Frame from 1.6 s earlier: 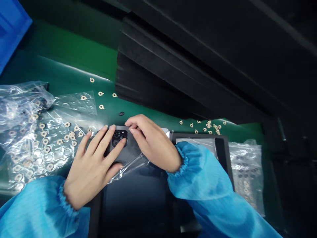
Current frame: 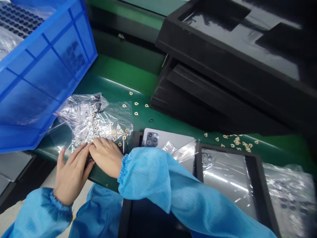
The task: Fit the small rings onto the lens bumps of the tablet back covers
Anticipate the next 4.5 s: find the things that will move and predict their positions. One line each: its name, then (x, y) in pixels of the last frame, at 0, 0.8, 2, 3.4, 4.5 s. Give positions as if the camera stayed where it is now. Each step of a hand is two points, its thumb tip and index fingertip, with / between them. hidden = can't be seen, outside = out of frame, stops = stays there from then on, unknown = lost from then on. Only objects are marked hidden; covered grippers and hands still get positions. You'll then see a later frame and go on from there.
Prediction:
grey tablet back cover in clear film: (161, 215) (161, 215) (161, 215) (161, 215) (194, 196)
left hand: (92, 159)/(93, 144) (95, 165)/(98, 158) (126, 148)/(121, 153) (147, 157)/(155, 143) (176, 150)/(178, 148)
right hand: (95, 151)/(93, 150) (99, 162)/(95, 163) (163, 146)/(163, 153) (173, 149)/(175, 146) (154, 191)/(155, 188)

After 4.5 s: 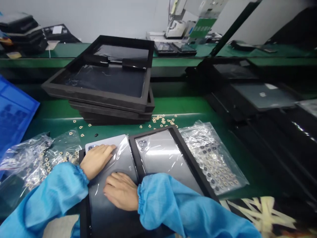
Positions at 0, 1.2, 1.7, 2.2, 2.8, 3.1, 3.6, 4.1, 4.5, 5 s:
grey tablet back cover in clear film: (110, 182) (116, 176) (98, 186) stops
grey tablet back cover in clear film: (166, 169) (166, 169) (166, 169) (162, 181) (158, 170) (158, 172) (157, 170) (153, 161) stops
left hand: (108, 154)/(113, 151) (112, 173)/(115, 157) (132, 181)/(134, 173) (160, 181)/(157, 174) (132, 137)/(128, 140) (143, 144)/(140, 141) (146, 169)/(146, 144) (142, 207)/(142, 181) (35, 186)/(43, 182) (47, 183)/(48, 173)
right hand: (104, 195)/(107, 193) (190, 161)/(189, 155) (181, 166)/(181, 158) (184, 163)/(185, 151) (166, 141)/(166, 130) (147, 135)/(145, 133) (153, 138)/(156, 136) (151, 152)/(149, 141) (96, 163)/(90, 163) (53, 174)/(53, 176)

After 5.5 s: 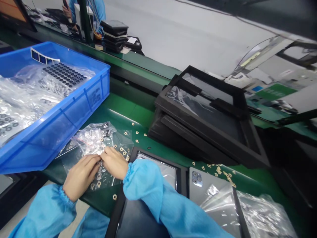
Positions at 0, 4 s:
left hand: (99, 164)/(101, 158) (90, 137)/(90, 133)
right hand: (105, 160)/(103, 161) (194, 169)/(190, 170)

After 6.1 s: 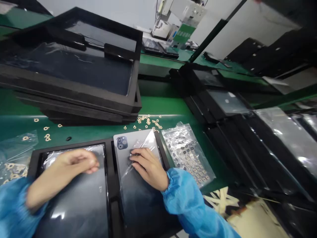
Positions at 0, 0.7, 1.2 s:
left hand: (94, 162)/(90, 168) (124, 138)/(124, 141) (124, 146)/(129, 144)

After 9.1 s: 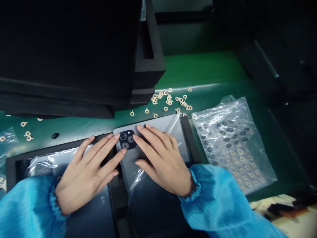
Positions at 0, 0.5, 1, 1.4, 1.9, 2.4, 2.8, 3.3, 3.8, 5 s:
small black lens ring: hidden hidden hidden hidden hidden outside outside hidden (136, 149) (130, 135)
left hand: (118, 167)/(126, 150) (118, 171)/(125, 152) outside outside outside outside outside outside (26, 183)/(42, 170) (128, 168)/(134, 145)
right hand: (136, 157)/(134, 137) (140, 158)/(134, 143) outside outside outside outside outside unknown

